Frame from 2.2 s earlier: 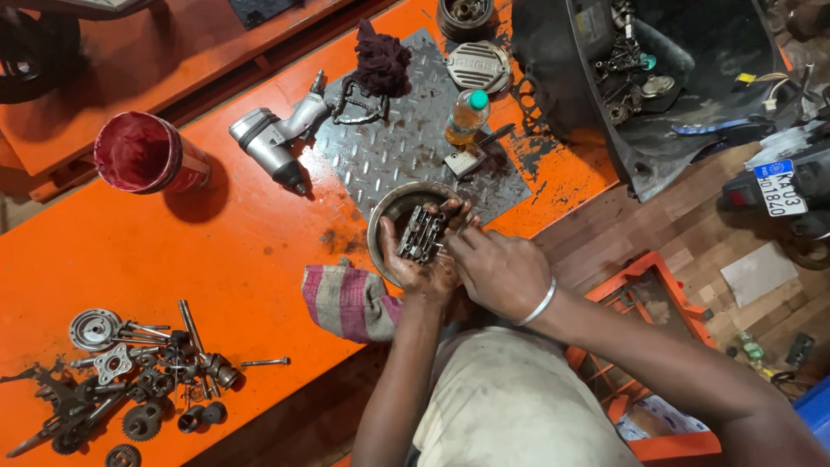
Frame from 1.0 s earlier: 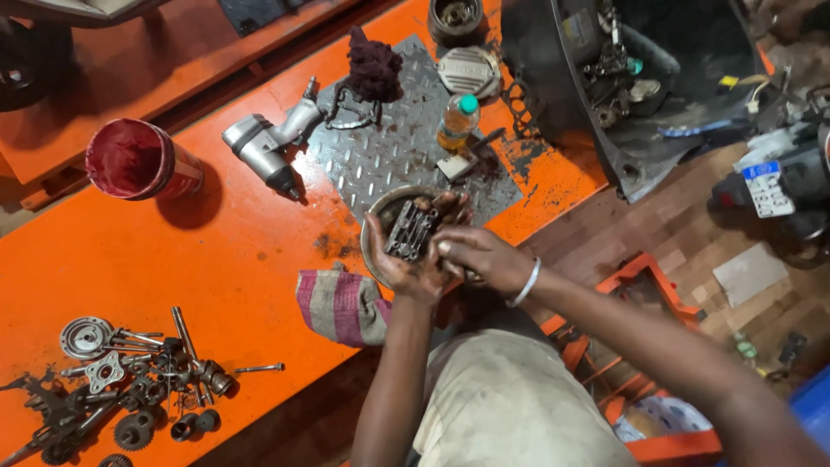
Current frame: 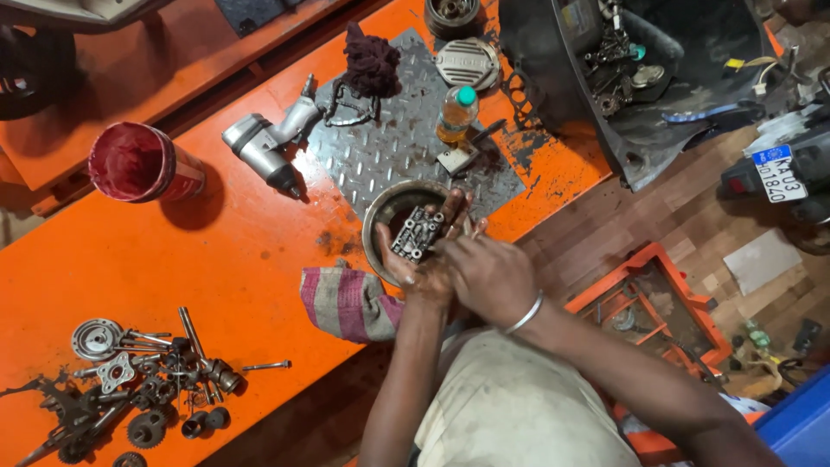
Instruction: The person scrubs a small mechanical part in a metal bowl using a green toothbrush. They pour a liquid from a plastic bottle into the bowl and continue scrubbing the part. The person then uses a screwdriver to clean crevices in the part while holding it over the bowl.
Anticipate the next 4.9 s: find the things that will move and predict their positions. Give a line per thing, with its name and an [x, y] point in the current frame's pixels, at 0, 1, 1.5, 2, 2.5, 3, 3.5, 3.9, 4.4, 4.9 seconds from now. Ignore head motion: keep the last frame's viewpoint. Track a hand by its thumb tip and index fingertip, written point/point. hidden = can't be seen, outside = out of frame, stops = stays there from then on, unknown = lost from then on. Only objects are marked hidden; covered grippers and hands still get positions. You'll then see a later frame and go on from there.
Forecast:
small finned metal engine part: [416, 233] [420, 233] [422, 234] [425, 235] [432, 233] [435, 238] [431, 235] [450, 231] [441, 231] [446, 223]
small thin screwdriver: [438, 253] [444, 253] [462, 239] [461, 239] [460, 249] [482, 237] [478, 229] [478, 249] [466, 244] hidden
left hand: [375, 224]/[430, 208] [395, 227]/[434, 207] [398, 226]/[438, 209] [400, 228]/[440, 211] [402, 226]/[445, 211] [402, 227]/[443, 211] [391, 222]/[442, 206] [420, 222]/[452, 199] [414, 214]/[445, 197] [426, 215]/[445, 194]
right hand: [452, 264]/[443, 244] [456, 258]/[450, 245] [472, 250]/[465, 232] [468, 255]/[462, 238] [467, 261]/[460, 240] [478, 242]/[478, 226] [485, 234]/[484, 219] [482, 238]/[479, 218] [468, 247]/[460, 223] [462, 235]/[456, 216]

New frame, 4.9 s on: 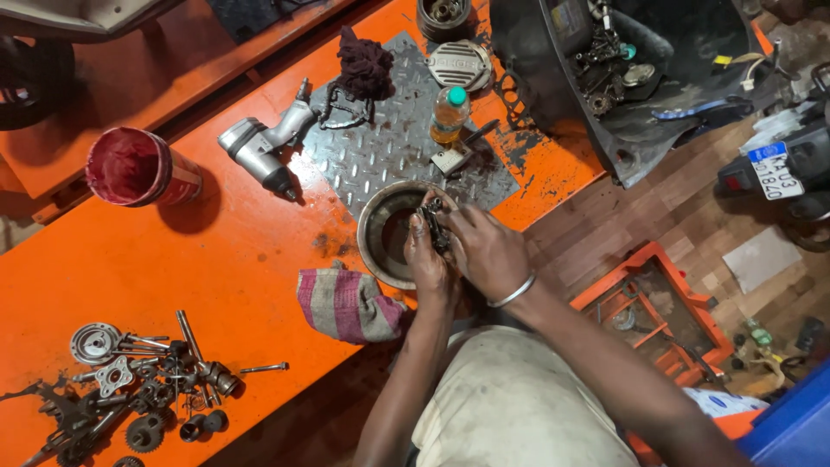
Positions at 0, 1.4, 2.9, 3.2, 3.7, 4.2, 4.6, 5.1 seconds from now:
small finned metal engine part: [436, 226] [429, 217] [435, 234] [428, 231] [426, 234] [429, 246] [427, 252] [428, 253]
left hand: [415, 218]/[434, 197] [405, 215]/[426, 193] [412, 218]/[423, 197] [401, 224]/[416, 199] [404, 225]/[417, 202] [410, 227]/[425, 209] [401, 230]/[428, 225] [404, 231]/[433, 228]
right hand: [450, 237]/[444, 218] [442, 243]/[433, 221] [451, 254]/[439, 224] [447, 247]/[434, 219] [437, 255]/[422, 226] [458, 235]/[448, 212] [434, 256]/[452, 220] [437, 260]/[454, 225]

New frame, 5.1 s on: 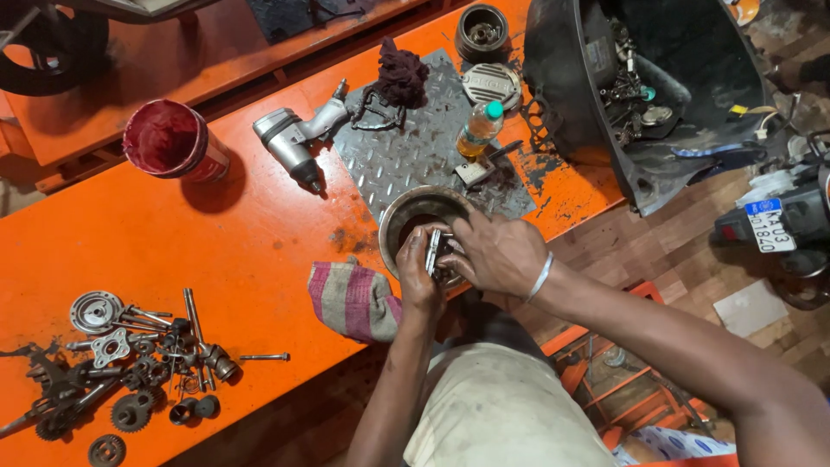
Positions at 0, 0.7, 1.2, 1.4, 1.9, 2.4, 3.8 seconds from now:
small finned metal engine part: [437, 253] [423, 256] [429, 260] [432, 259] [431, 256] [426, 255] [418, 246]
left hand: [417, 229]/[445, 229] [388, 232]/[430, 230] [394, 233]/[427, 238] [392, 232]/[431, 238] [380, 232]/[433, 234] [383, 235]/[429, 235] [370, 225]/[418, 225]
right hand: [446, 261]/[466, 228] [441, 241]/[456, 234] [442, 247]/[457, 238] [450, 239]/[464, 229] [454, 243]/[467, 237] [442, 254]/[458, 248] [432, 261]/[446, 260]

